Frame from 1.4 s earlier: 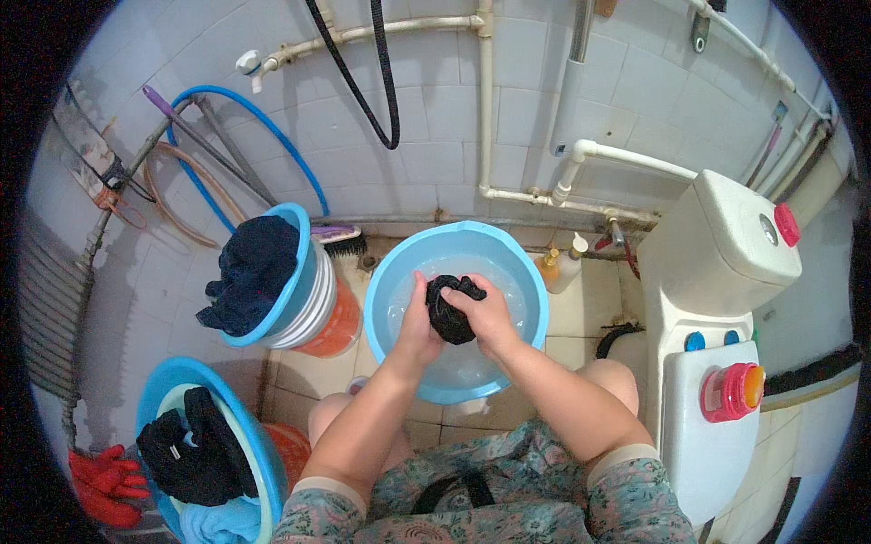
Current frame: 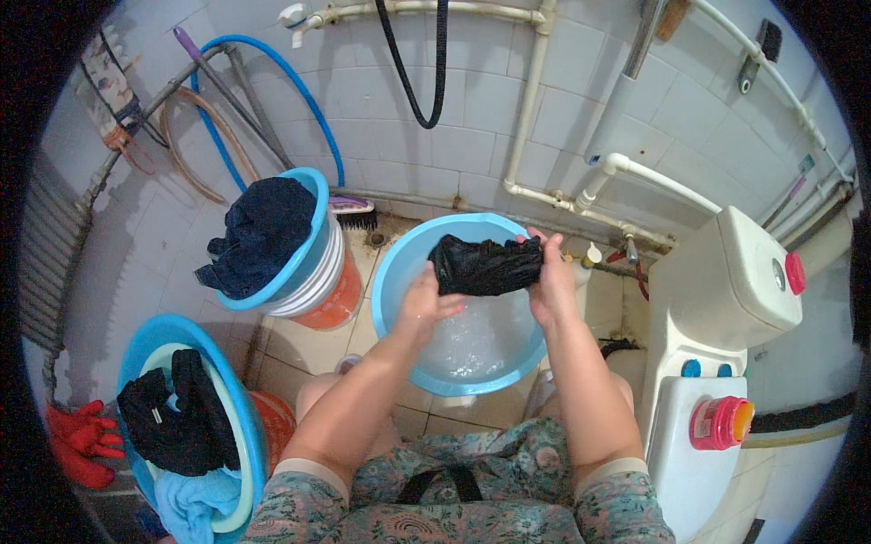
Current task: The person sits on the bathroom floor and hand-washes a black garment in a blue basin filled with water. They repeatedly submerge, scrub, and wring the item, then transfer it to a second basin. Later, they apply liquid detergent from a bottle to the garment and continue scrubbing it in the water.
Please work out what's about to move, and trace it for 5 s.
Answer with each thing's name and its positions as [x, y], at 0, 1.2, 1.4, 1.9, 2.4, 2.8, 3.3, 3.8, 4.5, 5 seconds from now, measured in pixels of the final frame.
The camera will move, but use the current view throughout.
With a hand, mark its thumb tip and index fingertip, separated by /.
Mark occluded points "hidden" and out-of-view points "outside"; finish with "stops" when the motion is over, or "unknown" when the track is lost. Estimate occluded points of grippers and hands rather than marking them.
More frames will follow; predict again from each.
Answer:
black underwear with gray lining: [486, 265] [450, 272] [464, 276] [469, 283] [449, 293] [468, 312] [444, 293] [482, 323] [440, 289] [449, 293]
left hand: [426, 261]/[439, 269] [401, 242]/[416, 229] [412, 250]/[419, 234] [414, 252]/[421, 236] [437, 262]/[439, 231] [449, 277]/[453, 257] [405, 244]/[409, 230] [474, 314]/[476, 272] [409, 243]/[446, 243] [421, 264]/[439, 264]
right hand: [555, 235]/[526, 231] [518, 248]/[510, 243] [542, 237]/[531, 234] [531, 250]/[526, 242] [463, 290]/[462, 281] [491, 263]/[483, 274] [468, 292]/[467, 289] [477, 271]/[474, 272] [497, 278]/[445, 295] [458, 283]/[458, 270]

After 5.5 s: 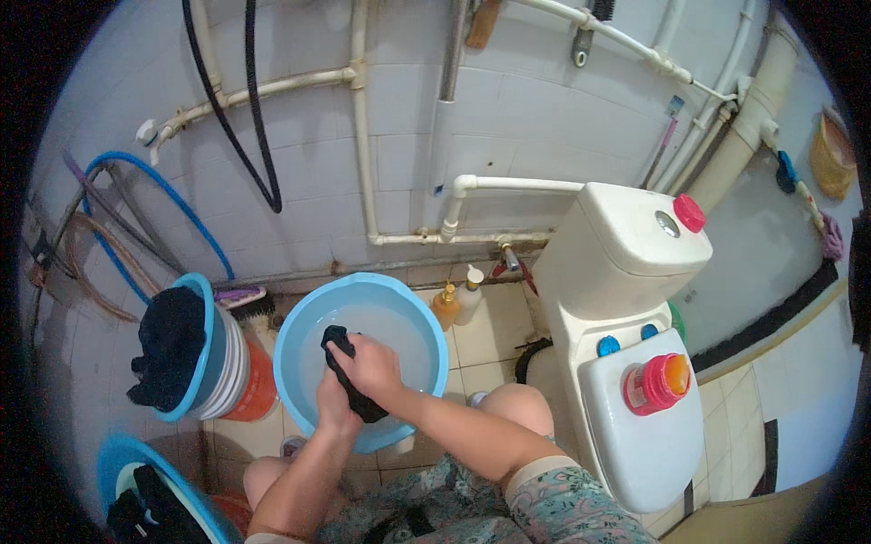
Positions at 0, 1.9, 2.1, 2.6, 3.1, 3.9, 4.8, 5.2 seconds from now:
black underwear with gray lining: [350, 374] [336, 373] [329, 372] [330, 372] [343, 350] [342, 364] [342, 354] [342, 369]
right hand: [332, 349]/[349, 351] [318, 402]/[307, 378] [326, 363]/[321, 345] [334, 346]/[339, 341] [378, 315]/[374, 323] [369, 324]/[366, 336] [381, 331]/[379, 321] [388, 363]/[373, 342]

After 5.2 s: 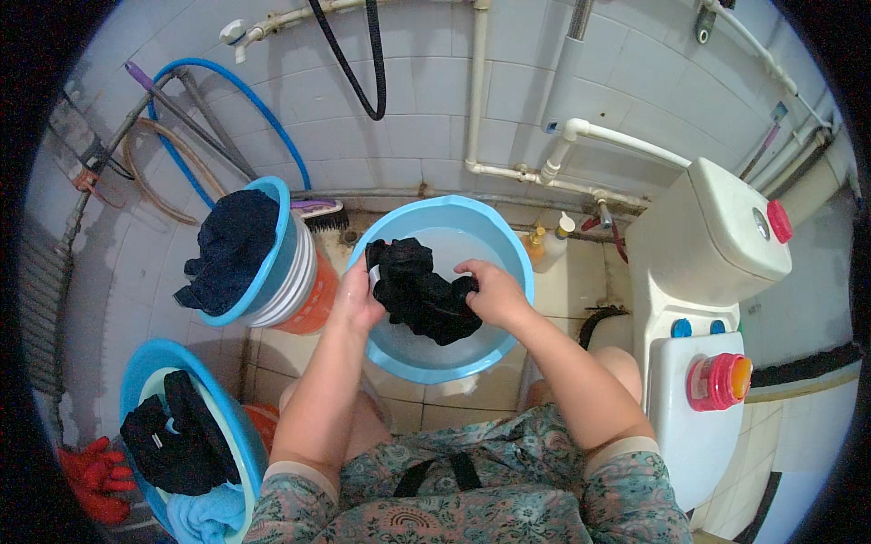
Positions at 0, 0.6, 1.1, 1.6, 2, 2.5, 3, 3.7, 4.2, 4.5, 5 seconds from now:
black underwear with gray lining: [422, 291] [467, 275] [451, 287] [415, 277] [412, 291] [414, 277] [444, 281] [443, 303] [407, 314] [444, 288] [425, 276]
left hand: [377, 242]/[400, 243] [421, 304]/[408, 264] [462, 299]/[453, 277] [368, 229]/[403, 224] [369, 247]/[373, 248] [382, 239]/[415, 233] [406, 293]/[398, 288] [421, 299]/[411, 284] [412, 250]/[432, 271] [422, 268]/[443, 265] [387, 242]/[401, 248]
right hand: [472, 293]/[460, 269] [540, 231]/[528, 209] [464, 279]/[443, 256] [459, 296]/[457, 289] [491, 240]/[485, 259] [428, 323]/[427, 282] [485, 266]/[474, 259] [465, 322]/[467, 303] [405, 361]/[407, 339] [438, 256]/[453, 263] [475, 243]/[449, 253]

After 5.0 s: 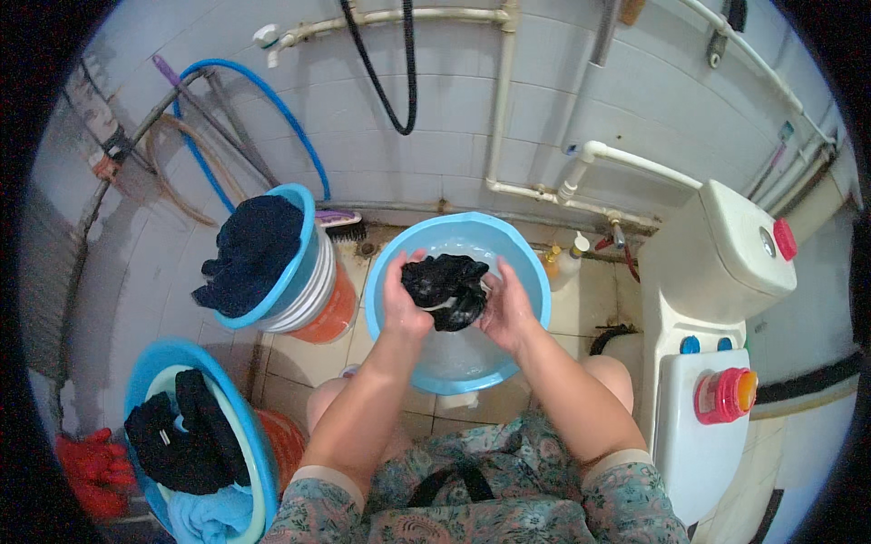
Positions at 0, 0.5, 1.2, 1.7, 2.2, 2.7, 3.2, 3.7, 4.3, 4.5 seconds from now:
black underwear with gray lining: [445, 290] [472, 288] [456, 307] [439, 305] [439, 319] [433, 312] [433, 325] [436, 320] [436, 300] [430, 320]
left hand: [409, 255]/[423, 262] [440, 262]/[480, 268] [430, 265]/[464, 275] [428, 263]/[458, 270] [433, 285]/[455, 288] [412, 271]/[445, 262] [427, 289]/[450, 291] [430, 286]/[450, 288] [420, 272]/[447, 269] [432, 272]/[457, 273]
right hand: [494, 259]/[469, 268] [470, 288]/[476, 257] [465, 270]/[452, 272] [435, 319]/[430, 283] [440, 286]/[438, 283] [426, 322]/[435, 279] [427, 323]/[429, 298] [435, 302]/[436, 289] [433, 323]/[433, 280] [423, 347]/[415, 312]

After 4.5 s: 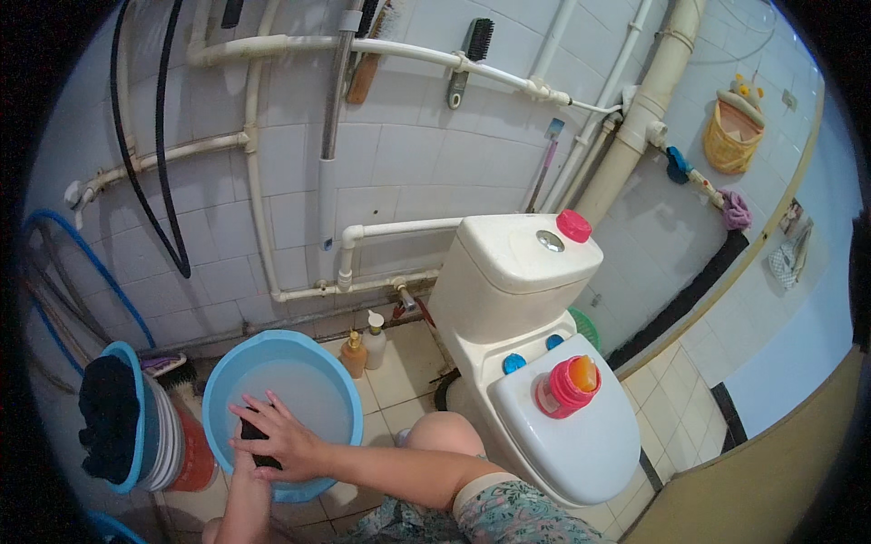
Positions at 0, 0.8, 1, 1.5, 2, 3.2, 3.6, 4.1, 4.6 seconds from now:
black underwear with gray lining: [257, 442] [268, 412] [266, 412] [271, 410] [265, 412] [282, 420] [287, 429] [281, 425] [262, 417]
left hand: [244, 400]/[264, 393] [236, 397]/[248, 382] [238, 413]/[238, 386] [248, 411]/[245, 391] [239, 404]/[241, 396] [248, 403]/[252, 395] [263, 412]/[263, 408] [239, 403]/[242, 392] [223, 400]/[223, 387]
right hand: [260, 467]/[239, 441] [266, 400]/[265, 374] [274, 394]/[278, 380] [290, 392]/[276, 367] [282, 393]/[273, 376] [280, 384]/[282, 387] [277, 381]/[270, 385] [282, 389]/[286, 373] [267, 427]/[276, 389]

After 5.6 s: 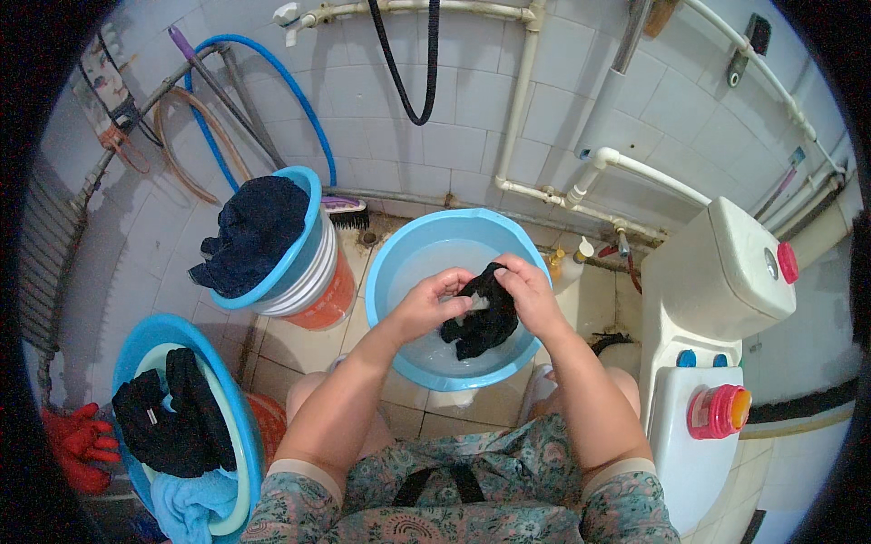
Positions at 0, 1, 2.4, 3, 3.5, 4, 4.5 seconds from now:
black underwear with gray lining: [482, 313] [471, 312] [462, 307] [444, 296] [429, 302] [443, 307] [439, 313]
left hand: [469, 304]/[479, 285] [456, 282]/[465, 277] [419, 257]/[447, 250] [419, 260]/[450, 259] [372, 249]/[415, 238] [431, 261]/[439, 250] [426, 262]/[440, 258]
right hand: [497, 274]/[490, 278] [492, 281]/[486, 270] [489, 278]/[503, 273] [427, 351]/[426, 332] [654, 360]/[656, 343] [733, 394]/[744, 393] [730, 392]/[738, 380]

